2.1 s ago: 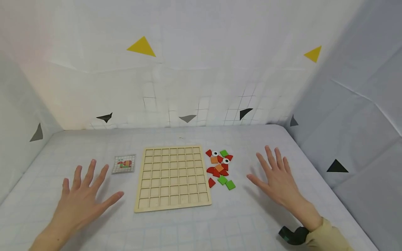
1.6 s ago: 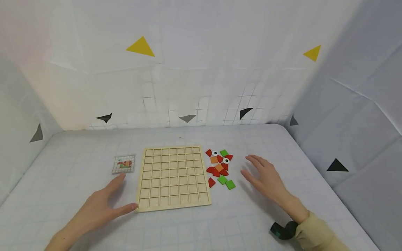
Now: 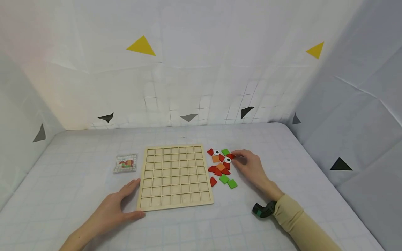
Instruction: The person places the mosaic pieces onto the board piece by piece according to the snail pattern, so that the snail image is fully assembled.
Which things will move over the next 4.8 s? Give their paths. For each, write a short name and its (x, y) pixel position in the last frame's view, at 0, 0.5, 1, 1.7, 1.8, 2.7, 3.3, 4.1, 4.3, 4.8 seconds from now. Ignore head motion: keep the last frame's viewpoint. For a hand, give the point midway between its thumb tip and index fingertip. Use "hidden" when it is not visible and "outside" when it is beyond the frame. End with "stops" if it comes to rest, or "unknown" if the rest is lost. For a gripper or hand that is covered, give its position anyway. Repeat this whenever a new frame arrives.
red quarter-circle mosaic piece: (231, 156) (233, 158) (233, 158) (232, 158) (231, 158) (206, 162) (195, 161) (192, 162) stops
right hand: (236, 158) (237, 159) (237, 160) (235, 159) (234, 159) (209, 164) (197, 162) stops

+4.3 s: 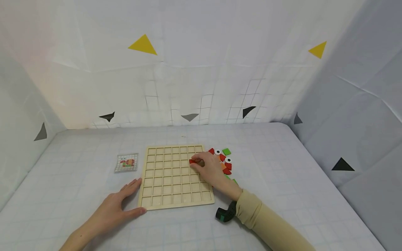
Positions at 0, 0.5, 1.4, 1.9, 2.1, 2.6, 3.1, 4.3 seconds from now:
right hand: (195, 162) (196, 162) (202, 161) (227, 160) (233, 161) (236, 165) (236, 166) (230, 162)

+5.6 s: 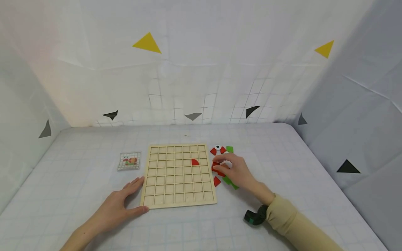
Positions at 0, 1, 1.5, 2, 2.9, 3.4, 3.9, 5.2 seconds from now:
red quarter-circle mosaic piece: (216, 164) (197, 167) stops
right hand: (218, 165) (199, 168) (198, 169) (199, 168) (203, 165) (223, 160) stops

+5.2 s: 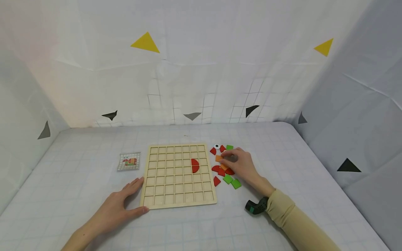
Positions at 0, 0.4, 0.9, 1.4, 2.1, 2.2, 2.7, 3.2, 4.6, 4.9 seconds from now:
orange square mosaic piece: (219, 158) (219, 159) (216, 159) (199, 162) (187, 163) stops
right hand: (225, 158) (225, 158) (222, 159) (206, 162) (192, 162) (191, 162) (192, 162) (192, 162) (228, 160) (233, 163)

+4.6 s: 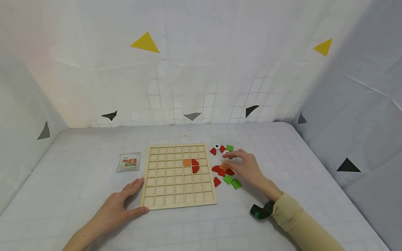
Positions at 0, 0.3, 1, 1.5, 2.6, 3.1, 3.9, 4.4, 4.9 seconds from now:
orange square mosaic piece: (225, 167) (225, 167) (224, 167) (224, 166) (219, 163) (199, 169) (189, 169) stops
right hand: (228, 160) (233, 163) (231, 166) (230, 167) (226, 163) (206, 169) (195, 168) (194, 170) (193, 171)

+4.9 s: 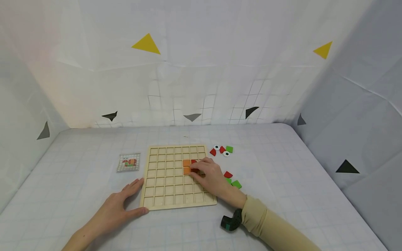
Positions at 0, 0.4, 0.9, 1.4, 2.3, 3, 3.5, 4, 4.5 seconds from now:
red quarter-circle mosaic piece: (222, 149) (222, 149) (222, 149) (223, 149) (220, 152) (220, 153) (206, 161) (190, 166) (181, 165)
right hand: (193, 172) (193, 172) (201, 163) (225, 150) (227, 151) (226, 152) (211, 161) (195, 165) (187, 164)

